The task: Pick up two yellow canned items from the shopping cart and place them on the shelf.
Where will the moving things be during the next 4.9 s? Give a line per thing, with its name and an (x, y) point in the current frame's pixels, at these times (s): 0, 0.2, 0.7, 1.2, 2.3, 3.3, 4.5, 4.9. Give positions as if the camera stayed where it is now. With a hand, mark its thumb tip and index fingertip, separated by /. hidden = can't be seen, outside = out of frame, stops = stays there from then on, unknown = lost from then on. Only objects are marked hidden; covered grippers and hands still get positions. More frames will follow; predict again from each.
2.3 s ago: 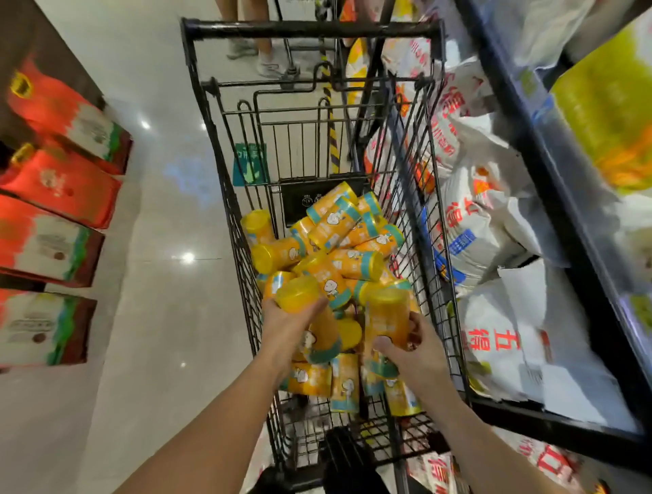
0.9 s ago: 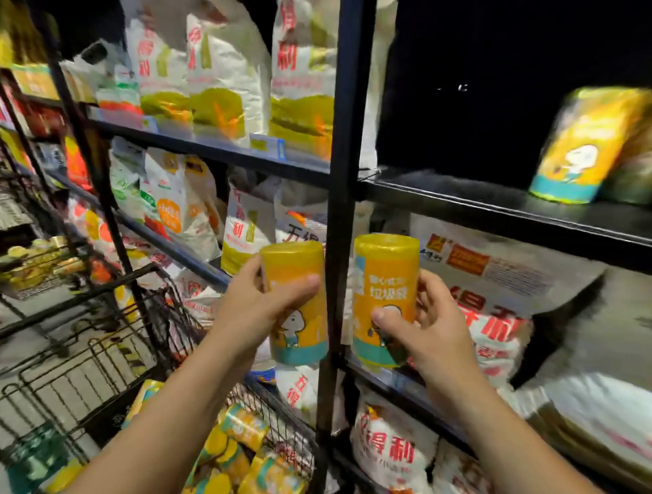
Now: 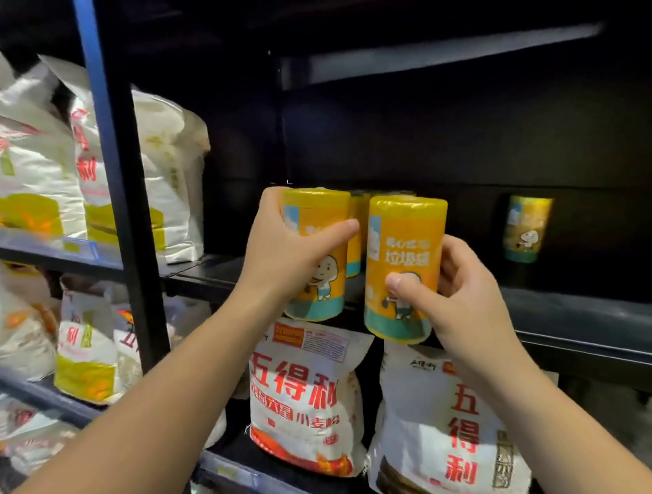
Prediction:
yellow can with teal band: (316, 255) (318, 243) (327, 241) (329, 237) (317, 241) hidden hidden hidden
yellow can with teal band: (403, 268) (410, 250) (393, 244) (391, 241) (391, 241) hidden hidden hidden
left hand: (352, 225)/(310, 197) (359, 213)/(305, 184) (361, 205)/(311, 186) (365, 210)/(314, 188) (320, 220)/(289, 194) (22, 471)/(7, 452) outside outside
right hand: (390, 278)/(408, 234) (392, 251)/(417, 218) (373, 240)/(403, 218) (371, 241)/(399, 221) (370, 235)/(419, 207) (64, 481)/(75, 443) outside outside

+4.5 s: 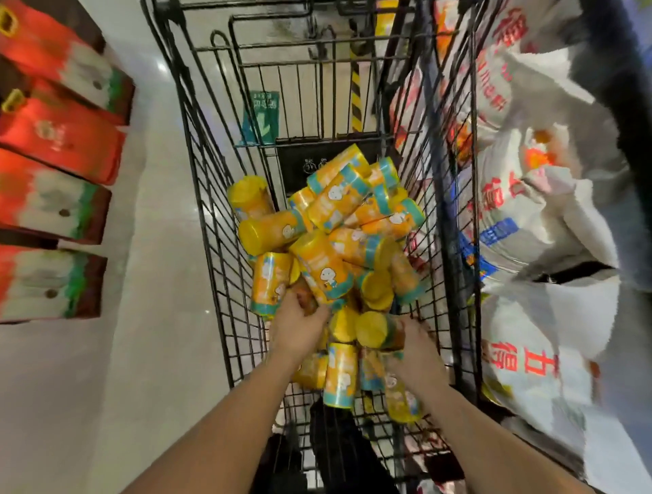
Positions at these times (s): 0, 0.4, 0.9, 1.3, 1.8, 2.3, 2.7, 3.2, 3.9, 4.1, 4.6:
yellow can with teal band: (321, 265) (323, 261) (324, 264) (320, 271) (295, 286) (266, 342) outside hidden hidden hidden hidden
yellow can with teal band: (380, 331) (381, 333) (382, 330) (386, 324) (377, 324) (407, 390) outside hidden hidden hidden hidden
left hand: (331, 300)/(316, 293) (334, 259)/(309, 259) (327, 248)/(304, 254) (328, 260)/(298, 260) (306, 276)/(276, 269) (290, 333)/(267, 290) unknown
right hand: (381, 355)/(398, 322) (373, 356)/(400, 312) (381, 349)/(401, 308) (383, 311)/(413, 301) (366, 325)/(399, 305) (392, 405)/(456, 384) unknown

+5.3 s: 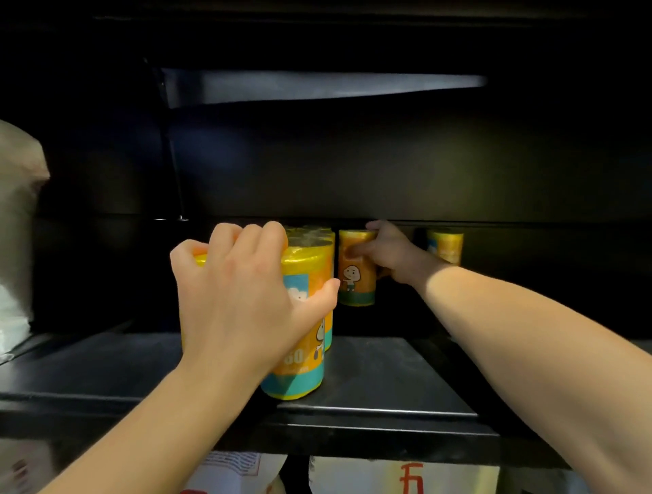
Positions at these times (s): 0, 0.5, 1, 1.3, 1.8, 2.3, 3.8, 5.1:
left hand: (338, 278)/(282, 261) (337, 278)/(282, 262) (335, 280)/(282, 261) (337, 282)/(281, 261) (356, 284)/(277, 252) (354, 266)/(291, 229) unknown
right hand: (344, 253)/(365, 226) (340, 249)/(361, 224) (343, 249)/(356, 222) (344, 250)/(362, 221) (368, 262)/(387, 225) (418, 316)/(413, 266) outside outside

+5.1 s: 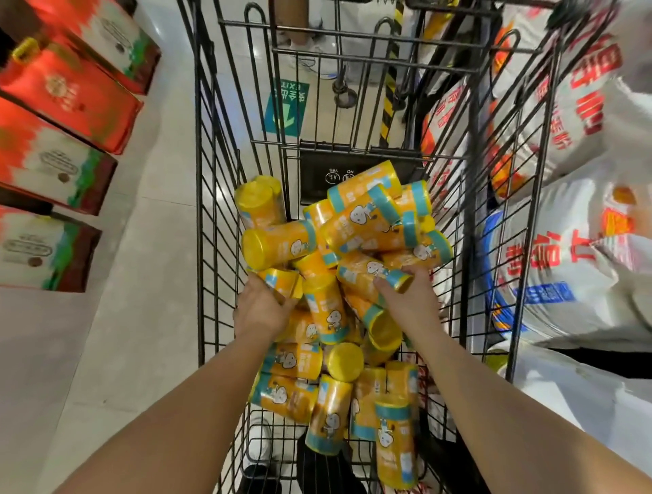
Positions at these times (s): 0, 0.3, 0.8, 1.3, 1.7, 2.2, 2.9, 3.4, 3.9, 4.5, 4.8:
yellow can with teal band: (278, 285) (283, 287) (286, 309) (281, 376) (208, 491) hidden hidden hidden hidden hidden hidden
yellow can with teal band: (373, 277) (371, 278) (377, 303) (384, 390) outside hidden hidden hidden hidden hidden hidden
left hand: (295, 298)/(262, 279) (294, 303)/(261, 285) (305, 328)/(279, 320) (301, 360)/(289, 335) outside/(226, 465) unknown
right hand: (377, 277)/(404, 266) (370, 281)/(400, 274) (377, 302)/(395, 304) (371, 396)/(375, 394) outside unknown

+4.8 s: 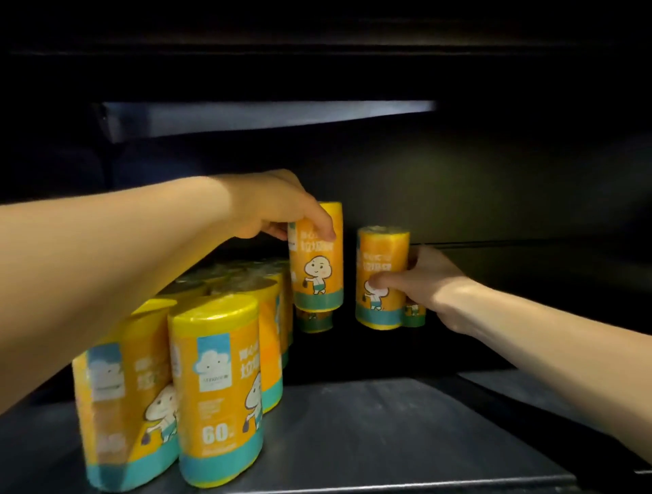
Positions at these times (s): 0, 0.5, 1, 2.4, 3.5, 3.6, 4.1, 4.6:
yellow can with teal band: (317, 257) (313, 287) (313, 299) (314, 306) stops
yellow can with teal band: (382, 277) (359, 285) (354, 292) (362, 294) hidden hidden hidden hidden
left hand: (335, 242)/(325, 217) (327, 273)/(314, 252) (327, 283)/(316, 264) (349, 227)/(330, 202) unknown
right hand: (366, 284)/(379, 267) (348, 291)/(362, 274) (344, 295)/(356, 283) (358, 273)/(360, 255) unknown

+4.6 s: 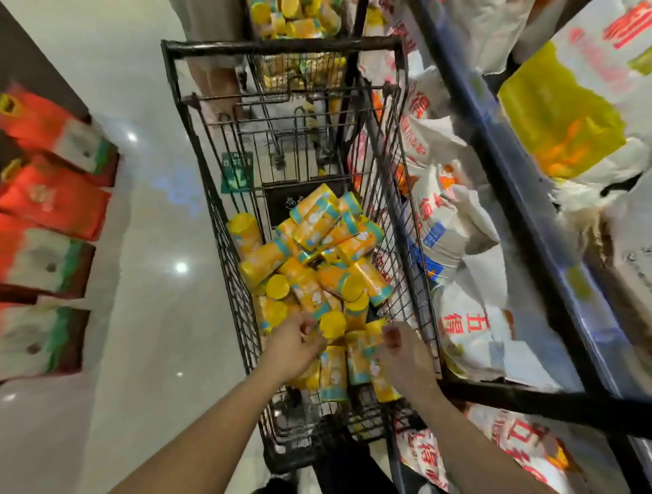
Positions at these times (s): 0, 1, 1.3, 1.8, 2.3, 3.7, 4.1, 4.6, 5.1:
yellow can with teal band: (332, 326) (334, 326) (335, 327) (316, 316) (305, 321) hidden hidden hidden hidden
yellow can with teal band: (381, 372) (380, 373) (383, 368) (376, 350) (395, 357) hidden hidden hidden hidden
left hand: (325, 336)/(315, 327) (343, 338)/(321, 315) (342, 337)/(323, 313) (329, 325)/(308, 302) (312, 303)/(298, 274) unknown
right hand: (375, 342)/(380, 333) (371, 389)/(392, 375) (377, 383)/(390, 371) (370, 363)/(390, 355) (388, 362)/(428, 335) unknown

